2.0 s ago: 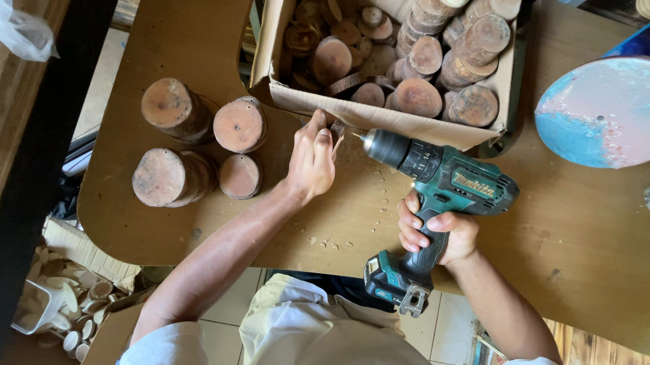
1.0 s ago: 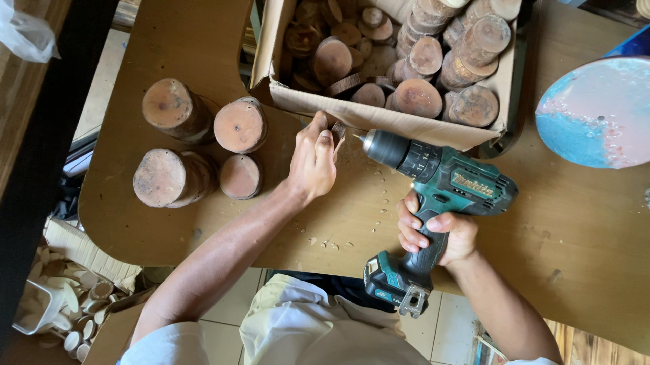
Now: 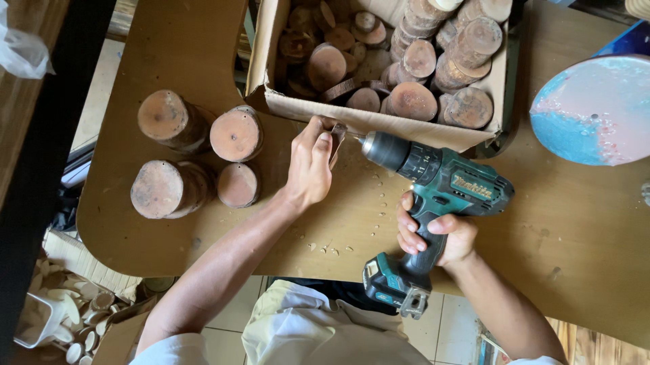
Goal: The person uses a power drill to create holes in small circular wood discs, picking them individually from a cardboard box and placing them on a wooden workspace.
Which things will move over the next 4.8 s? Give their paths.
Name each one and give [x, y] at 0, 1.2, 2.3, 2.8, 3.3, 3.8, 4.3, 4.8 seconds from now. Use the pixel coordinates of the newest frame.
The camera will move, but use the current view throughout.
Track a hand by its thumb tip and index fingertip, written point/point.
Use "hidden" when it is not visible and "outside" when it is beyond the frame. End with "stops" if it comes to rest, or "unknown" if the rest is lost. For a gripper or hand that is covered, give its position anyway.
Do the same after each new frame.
reddish wood disc with dark bark edge: [335, 141] [333, 152] stops
left hand: [322, 134]/[340, 134] [339, 163]/[344, 131] [333, 168]/[339, 141] [333, 169]/[341, 142] [334, 170]/[339, 142] stops
right hand: [435, 233]/[406, 206] [447, 220]/[413, 205] [435, 219]/[413, 209] stops

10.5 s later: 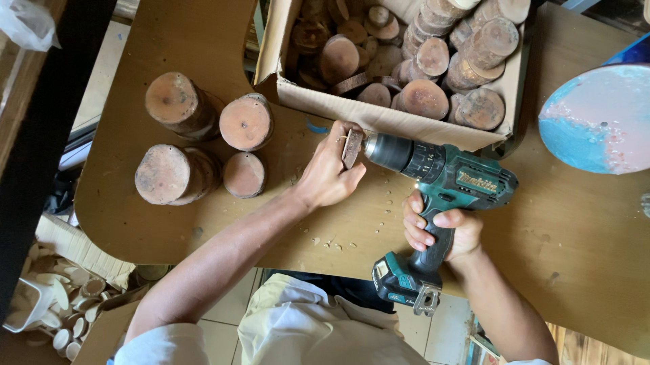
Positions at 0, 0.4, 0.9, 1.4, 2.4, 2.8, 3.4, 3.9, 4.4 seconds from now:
teal Makita cordless drill: [448, 188] [452, 190] [450, 188] [447, 189] [452, 190] [459, 188] [449, 179] [436, 177] [432, 174]
reddish wood disc with dark bark edge: [352, 147] [350, 145] [345, 144] [352, 146] [340, 138] [326, 131] [349, 146] [331, 176] [253, 189]
left hand: [355, 164]/[360, 133] [352, 163]/[358, 132] [347, 162]/[352, 133] [354, 165]/[361, 135] [344, 157]/[353, 128] [341, 138]/[345, 108] [364, 155]/[347, 111] [358, 197]/[326, 145] [269, 197]/[230, 161]
right hand: [440, 224]/[417, 208] [442, 228]/[421, 211] [440, 226]/[419, 210] [438, 227]/[416, 210] [442, 229]/[417, 208] [447, 221]/[422, 197] [439, 210]/[413, 186] [433, 208]/[406, 186] [428, 202]/[407, 190]

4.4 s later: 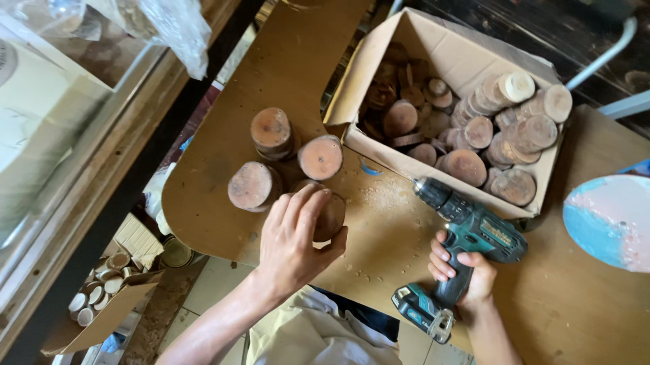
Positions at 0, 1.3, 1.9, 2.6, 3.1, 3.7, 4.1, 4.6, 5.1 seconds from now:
reddish wood disc with dark bark edge: [324, 214] [301, 194] stops
large reddish-brown wood disc: [400, 119] [400, 119] [400, 119] hidden hidden [421, 180] [418, 190] [418, 180] [450, 130]
left hand: [341, 225]/[325, 192] [332, 200]/[288, 154] [385, 208]/[371, 152] [426, 146]/[417, 94] [422, 113]/[419, 102] [416, 151]/[420, 151] [409, 217]/[417, 163] [424, 187]/[424, 155] [476, 155]/[454, 106]

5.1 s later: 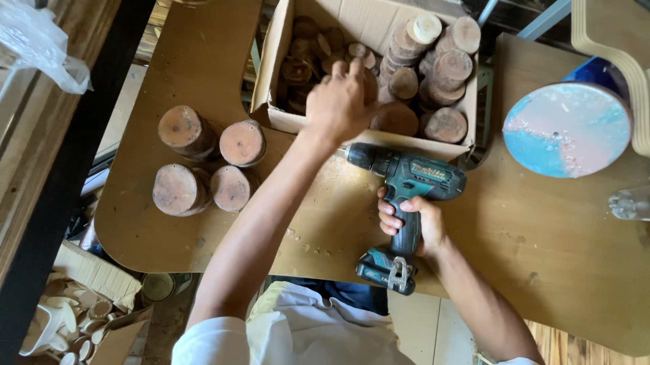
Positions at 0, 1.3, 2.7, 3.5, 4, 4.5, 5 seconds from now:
teal Makita cordless drill: [408, 182] [408, 181] [409, 182] [414, 195] [420, 203] stops
small pale wood disc: hidden hidden [305, 163] [304, 151] [322, 160] stops
left hand: [390, 105]/[357, 63] [331, 50]/[325, 52] [300, 156]/[315, 143] [309, 157]/[302, 137] [317, 170]/[334, 141] [326, 180]/[336, 148] [329, 173]/[336, 149]
right hand: [405, 208]/[383, 197] [404, 210]/[377, 194] [405, 206]/[379, 190] [408, 229]/[381, 206] [411, 238]/[382, 205] [411, 241]/[383, 215] [411, 241]/[384, 217]

